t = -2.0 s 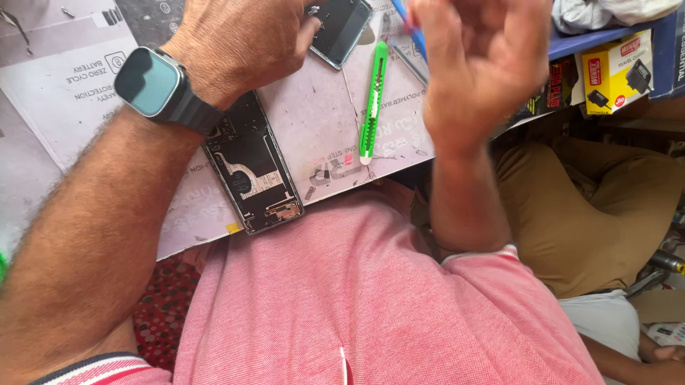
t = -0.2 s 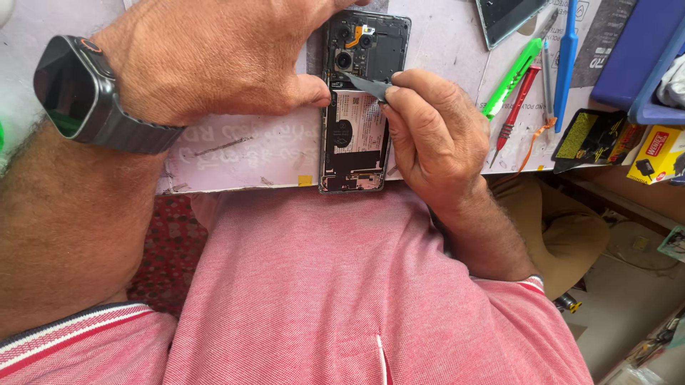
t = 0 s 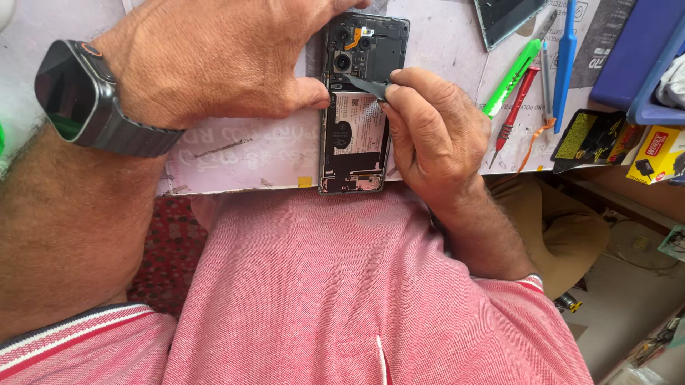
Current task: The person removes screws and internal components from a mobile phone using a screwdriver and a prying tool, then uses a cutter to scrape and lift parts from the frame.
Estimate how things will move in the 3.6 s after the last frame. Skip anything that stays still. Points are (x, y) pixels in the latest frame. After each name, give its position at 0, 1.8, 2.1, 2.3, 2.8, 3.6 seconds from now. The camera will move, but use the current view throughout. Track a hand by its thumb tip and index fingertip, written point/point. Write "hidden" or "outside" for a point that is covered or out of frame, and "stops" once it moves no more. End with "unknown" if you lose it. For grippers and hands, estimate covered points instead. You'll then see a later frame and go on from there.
black motherboard cover plate: (369, 55) (361, 57) (361, 56) (362, 59) (511, 16) (434, 37)
right hand: (383, 99)/(396, 87) (386, 103)/(385, 87) (385, 105)/(386, 88) (399, 96)/(400, 82) (540, 40)/(556, 51) (455, 64)/(482, 51)

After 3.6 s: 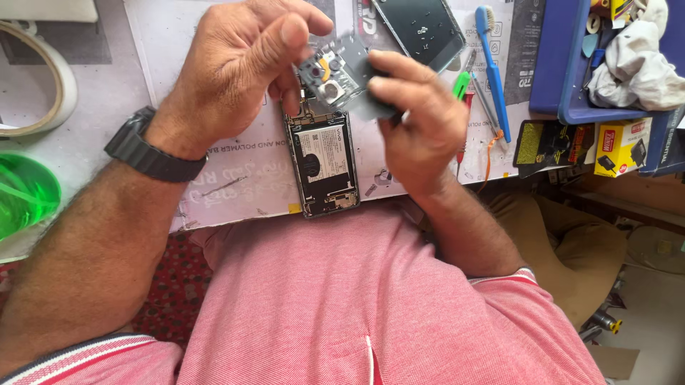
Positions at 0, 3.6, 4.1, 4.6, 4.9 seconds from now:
opened smartphone: (320, 145) (309, 130) stops
left hand: (301, 34)/(322, 33) (253, 94)/(265, 56) (273, 84)/(276, 61) (275, 66)/(281, 74) (274, 65)/(288, 53)
right hand: (375, 94)/(381, 79) (311, 204)/(334, 149) (311, 204)/(337, 151) (313, 201)/(339, 151) (315, 201)/(340, 152)

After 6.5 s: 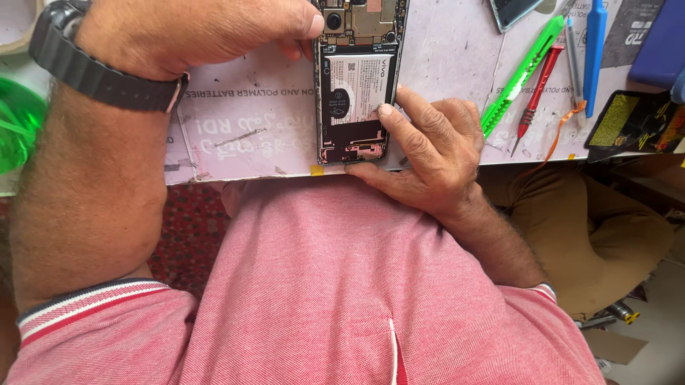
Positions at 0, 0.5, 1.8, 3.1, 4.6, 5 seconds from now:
green utility cutter: (522, 75) (522, 75) (522, 75) (557, 98) (478, 41) (477, 43)
left hand: (311, 21)/(319, 30) (315, 27)/(322, 15) (310, 31)/outside (317, 21)/(319, 32) (320, 30)/outside (325, 27)/outside
right hand: (350, 162)/(388, 111) (350, 163)/(386, 114) (480, 104)/(522, 80) (530, 100)/(530, 76) (449, 49)/(452, 23) (441, 52)/(446, 25)

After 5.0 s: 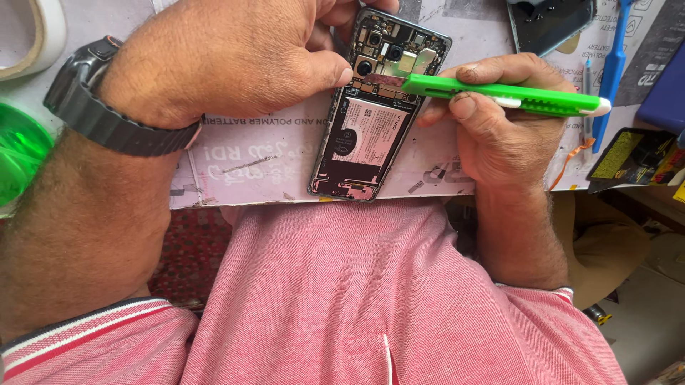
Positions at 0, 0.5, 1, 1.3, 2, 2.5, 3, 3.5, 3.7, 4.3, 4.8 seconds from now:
green utility cutter: (503, 96) (501, 89) (506, 91) (525, 106) (528, 130) (524, 131) (541, 140) (547, 144) (548, 145) (513, 163) (424, 198)
left hand: (349, 71)/(388, 9) (344, 74)/(384, 23) (344, 71)/(368, 36) (339, 70)/(352, 40) (338, 69)/(351, 34) (335, 68)/(351, 30) (333, 68)/(354, 39) (341, 71)/(357, 38) (340, 72)/(353, 39) (340, 66)/(347, 44) (337, 57)/(319, 68)
right hand: (464, 98)/(472, 71) (464, 91)/(471, 66) (466, 91)/(475, 68) (482, 96)/(497, 80) (482, 111)/(500, 100) (480, 112)/(500, 100) (489, 125)/(504, 109) (493, 128)/(511, 111) (499, 129)/(514, 112) (464, 143)/(483, 130) (393, 185)/(398, 175)

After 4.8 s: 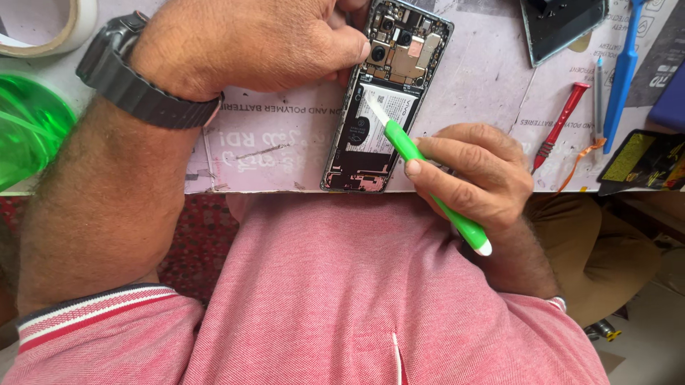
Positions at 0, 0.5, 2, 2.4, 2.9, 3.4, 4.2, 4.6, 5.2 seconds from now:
green utility cutter: (436, 185) (514, 171) (447, 195) (454, 193) (456, 192) (432, 188) (474, 183) (447, 180) (569, 107)
left hand: (354, 47)/(335, 58) (353, 38)/(334, 48) (354, 48)/(351, 24) (353, 48)/(350, 26) (353, 49)/(350, 27) (352, 48)/(349, 26) (365, 53)/(396, 21) (360, 55)/(381, 39) (367, 61)/(401, 33)
right hand: (404, 173)/(411, 162) (483, 157)/(524, 151) (415, 173)/(431, 170) (421, 170)/(435, 164) (422, 174)/(435, 165) (415, 180)/(417, 167) (438, 162)/(456, 150) (425, 163)/(430, 150) (557, 104)/(552, 100)

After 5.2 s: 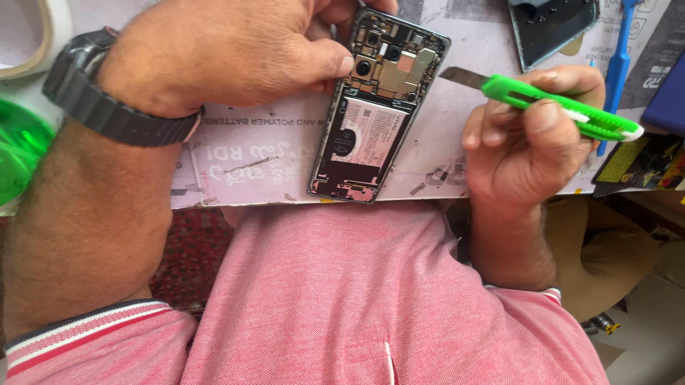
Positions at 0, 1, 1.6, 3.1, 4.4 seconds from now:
opened smartphone: (375, 107) (374, 109) (372, 107) (371, 98) (378, 89)
green utility cutter: (559, 108) (566, 117) (567, 116) (515, 125) (487, 109)
left hand: (349, 69)/(384, 38) (340, 60)/(327, 60) (340, 57)/(323, 49) (345, 67)/(372, 21) (338, 71)/(381, 6)
right hand: (546, 106)/(541, 101) (538, 119)/(555, 89) (537, 116)/(546, 89) (459, 115)/(470, 93) (438, 98)/(449, 80)

